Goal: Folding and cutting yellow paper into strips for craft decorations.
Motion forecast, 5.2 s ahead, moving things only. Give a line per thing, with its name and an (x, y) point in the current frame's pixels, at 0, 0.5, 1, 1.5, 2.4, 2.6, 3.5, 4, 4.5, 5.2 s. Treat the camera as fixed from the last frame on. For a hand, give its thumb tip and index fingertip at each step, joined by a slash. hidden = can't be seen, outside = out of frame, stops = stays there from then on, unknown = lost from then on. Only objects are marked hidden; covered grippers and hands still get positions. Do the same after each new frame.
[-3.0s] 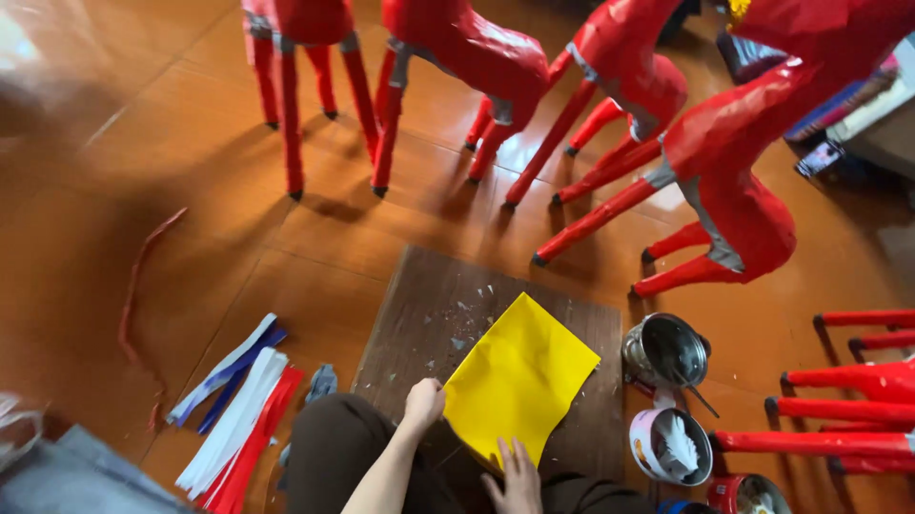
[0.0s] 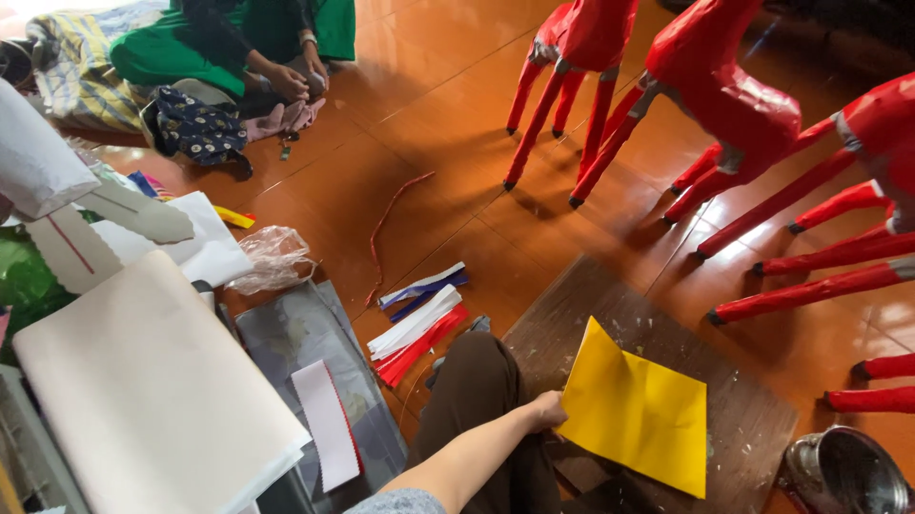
red-handled scissors: hidden hidden outside (614, 447) (615, 445) (615, 444) (613, 446) (614, 448) (608, 440) (607, 433)
left hand: (563, 416)/(577, 412) (569, 411)/(583, 409) (570, 404)/(569, 392) (580, 434)/(582, 433) (583, 429)/(575, 428) (581, 429)/(576, 427) (580, 431)/(574, 421) (581, 434)/(575, 425) (576, 429)/(572, 419) (579, 425)/(575, 417)

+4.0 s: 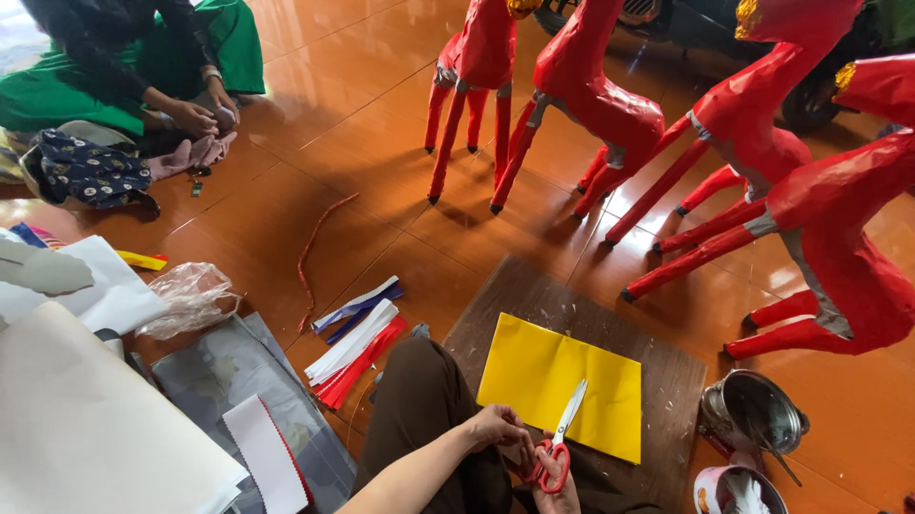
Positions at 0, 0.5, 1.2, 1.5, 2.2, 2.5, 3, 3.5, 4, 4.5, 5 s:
folded yellow paper sheet: (562, 385) (562, 385) (562, 385) (562, 385) (562, 385) (562, 385) (568, 377) (581, 371) (583, 364) (583, 377) (588, 378)
red-handled scissors: (558, 440) (553, 434) (553, 427) (556, 429) (559, 442) (558, 442) (552, 438) (544, 435) (564, 398) (527, 378) (563, 423)
left hand: (527, 433)/(521, 425) (523, 429)/(518, 421) (525, 425)/(520, 418) (527, 428)/(524, 421) (533, 438)/(529, 432) (532, 438)/(528, 428) (490, 368)/(485, 369) (507, 382)/(500, 380) stops
right hand: (540, 450)/(545, 435) (537, 449)/(540, 429) (538, 441)/(540, 425) (541, 442)/(543, 425) (543, 455)/(548, 438) (541, 453)/(546, 435) (534, 450)/(539, 441) (528, 444)/(532, 438) (547, 400)/(557, 401) (516, 387)/(525, 376) (556, 430)/(555, 424)

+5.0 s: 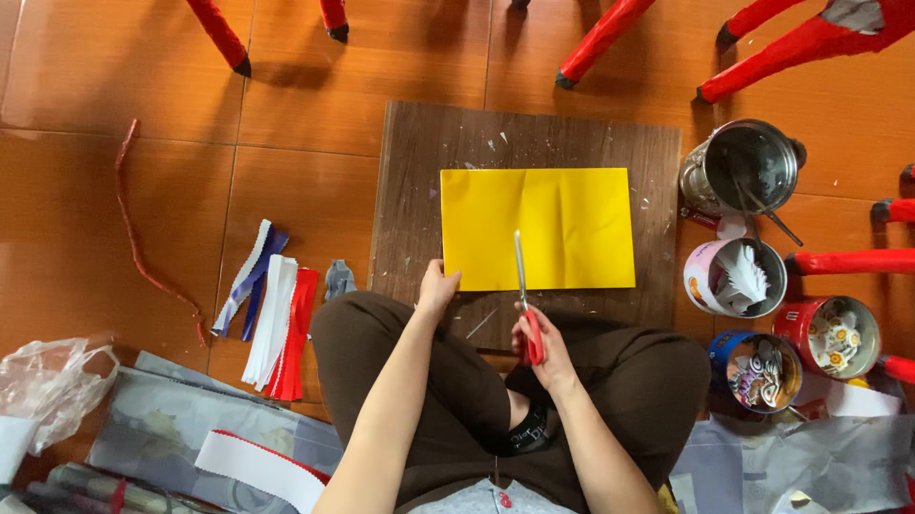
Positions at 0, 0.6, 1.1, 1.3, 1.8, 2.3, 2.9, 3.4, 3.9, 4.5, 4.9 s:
red-handled scissors: (525, 303) (534, 307) (538, 310) (532, 311) (532, 311) (527, 304) (524, 306) (524, 320) (514, 318) (527, 313) (525, 316)
left hand: (456, 271)/(448, 265) (491, 308)/(494, 309) (469, 320)/(475, 309) (411, 314)/(414, 298) (325, 458)/(330, 444) unknown
right hand: (519, 318)/(517, 304) (528, 318)/(523, 308) (530, 322)/(528, 310) (526, 320)/(524, 310) (526, 316)/(522, 310) (523, 311)/(518, 305) (521, 314)/(516, 308) (521, 330)/(517, 319) (506, 337)/(514, 321) (517, 325)/(524, 317) (513, 328)/(519, 321)

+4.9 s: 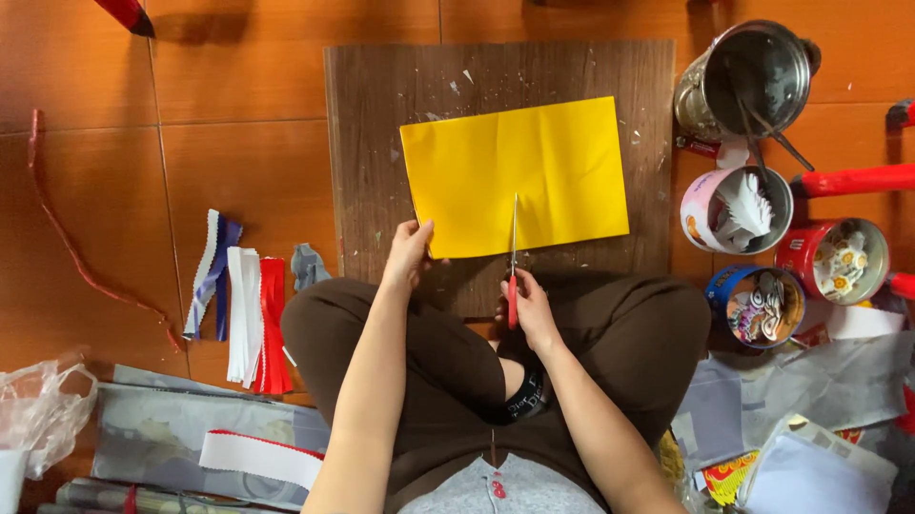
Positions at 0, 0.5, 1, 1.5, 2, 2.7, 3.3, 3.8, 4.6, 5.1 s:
folded yellow paper sheet: (515, 177) (519, 171) (525, 164) (526, 163) (532, 162) (530, 162) (529, 164) (526, 170) (524, 195) (526, 195)
red-handled scissors: (513, 267) (496, 304) (489, 306) (481, 277) (480, 270) (480, 270) (478, 272) (475, 277) (464, 263) (461, 240)
left hand: (434, 218)/(423, 224) (442, 235)/(437, 228) (439, 225)/(441, 223) (429, 218)/(434, 220) (439, 236)/(427, 215) (439, 240)/(427, 212) (435, 243)/(425, 213) (436, 224)/(413, 199) (431, 225)/(412, 191) (433, 224)/(415, 189)
right hand: (501, 281)/(508, 272) (496, 312)/(486, 315) (497, 300)/(479, 320) (486, 279)/(468, 291) (479, 275)/(467, 283) (478, 276)/(466, 282) (471, 278)/(462, 287) (466, 288)/(461, 294) (458, 267)/(447, 287) (453, 240)/(449, 265)

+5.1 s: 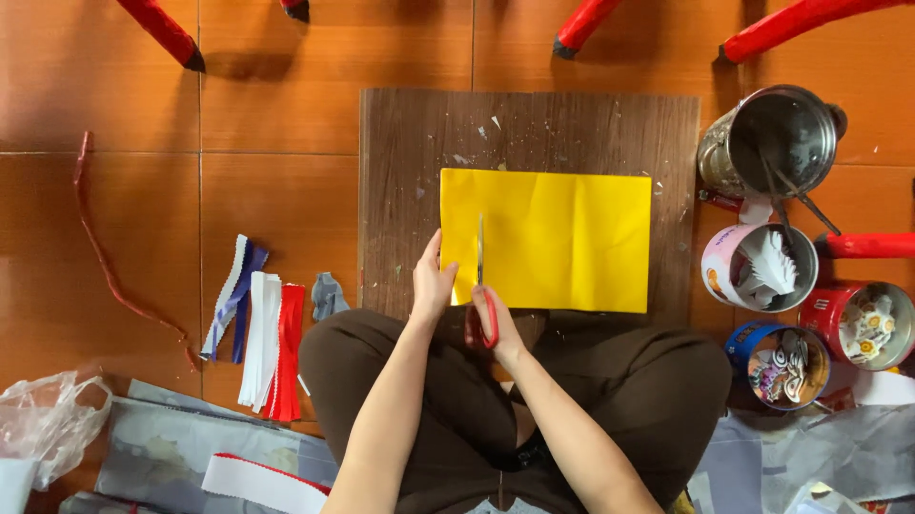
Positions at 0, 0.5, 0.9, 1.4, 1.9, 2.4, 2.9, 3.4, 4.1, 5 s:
folded yellow paper sheet: (546, 240) (546, 241) (554, 241) (569, 254) stops
red-handled scissors: (480, 283) (481, 249) (486, 233) (477, 237) (499, 315) (515, 423) (501, 454) (503, 430) outside outside
folded yellow paper strip: hidden hidden (465, 236) (461, 241) (475, 275) (467, 380) (448, 418) (369, 485) outside outside
left hand: (453, 263)/(438, 228) (454, 264)/(441, 229) (458, 260)/(446, 227) (455, 264)/(443, 229) (467, 308)/(469, 269) (451, 344)/(472, 339) (411, 383)/(431, 358) (298, 454)/(357, 431) outside/(290, 503) outside/(289, 481)
right hand: (473, 282)/(467, 306) (470, 249)/(463, 258) (476, 231)/(471, 245) (460, 235)/(464, 249) (473, 338)/(478, 320) (501, 456)/(487, 427) (491, 492)/(475, 455) (498, 460)/(488, 437) outside outside

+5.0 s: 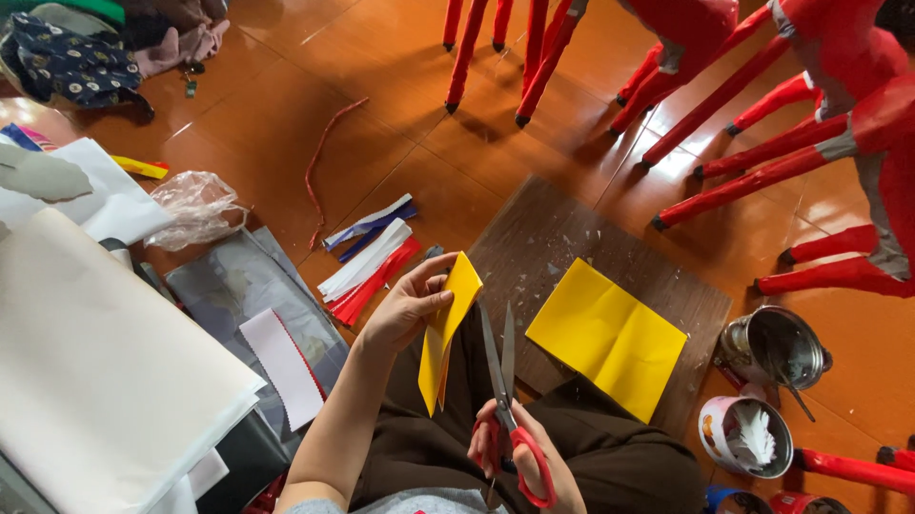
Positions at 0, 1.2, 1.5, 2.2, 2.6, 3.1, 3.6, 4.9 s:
red-handled scissors: (505, 411) (506, 399) (513, 395) (518, 386) (517, 386) (515, 386) (551, 371) (646, 399)
folded yellow paper strip: (446, 328) (452, 314) (463, 323) (470, 339) (469, 337) (465, 337) (470, 345) (507, 404)
left hand: (450, 298)/(458, 258) (445, 297)/(462, 269) (461, 309)/(483, 290) (468, 326)/(493, 309) (471, 322)/(495, 305) (454, 324)/(493, 305) (476, 324)/(502, 315) (494, 413)/(506, 417)
right hand: (524, 451)/(477, 423) (532, 429)/(478, 412) (558, 428)/(485, 400) (568, 420)/(490, 389) (562, 413)/(494, 387) (538, 402)/(492, 384) (564, 393)/(529, 371) (588, 381)/(624, 383)

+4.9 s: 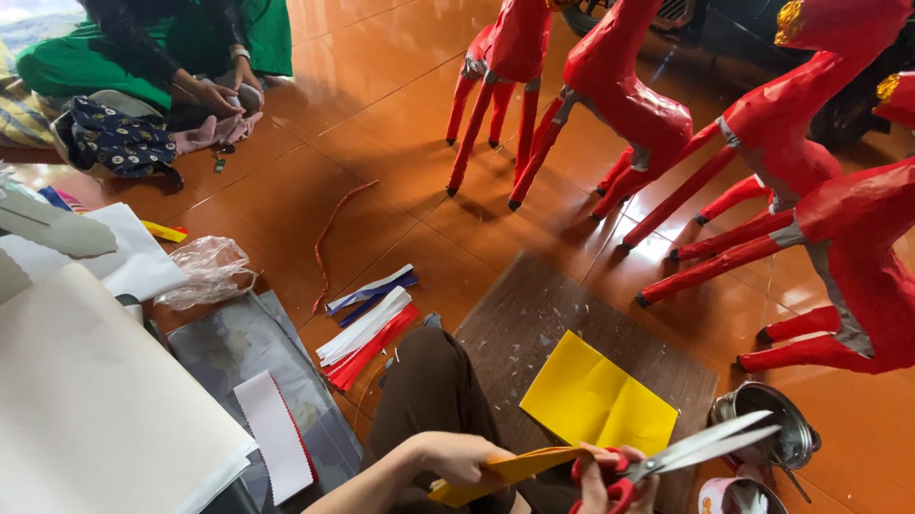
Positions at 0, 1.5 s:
red-handled scissors: (643, 467) (613, 430)
folded yellow paper strip: (508, 473) (490, 358)
left hand: (494, 483)/(506, 487) (492, 396)/(510, 388)
right hand: (586, 447)/(622, 451) (577, 437)/(593, 423)

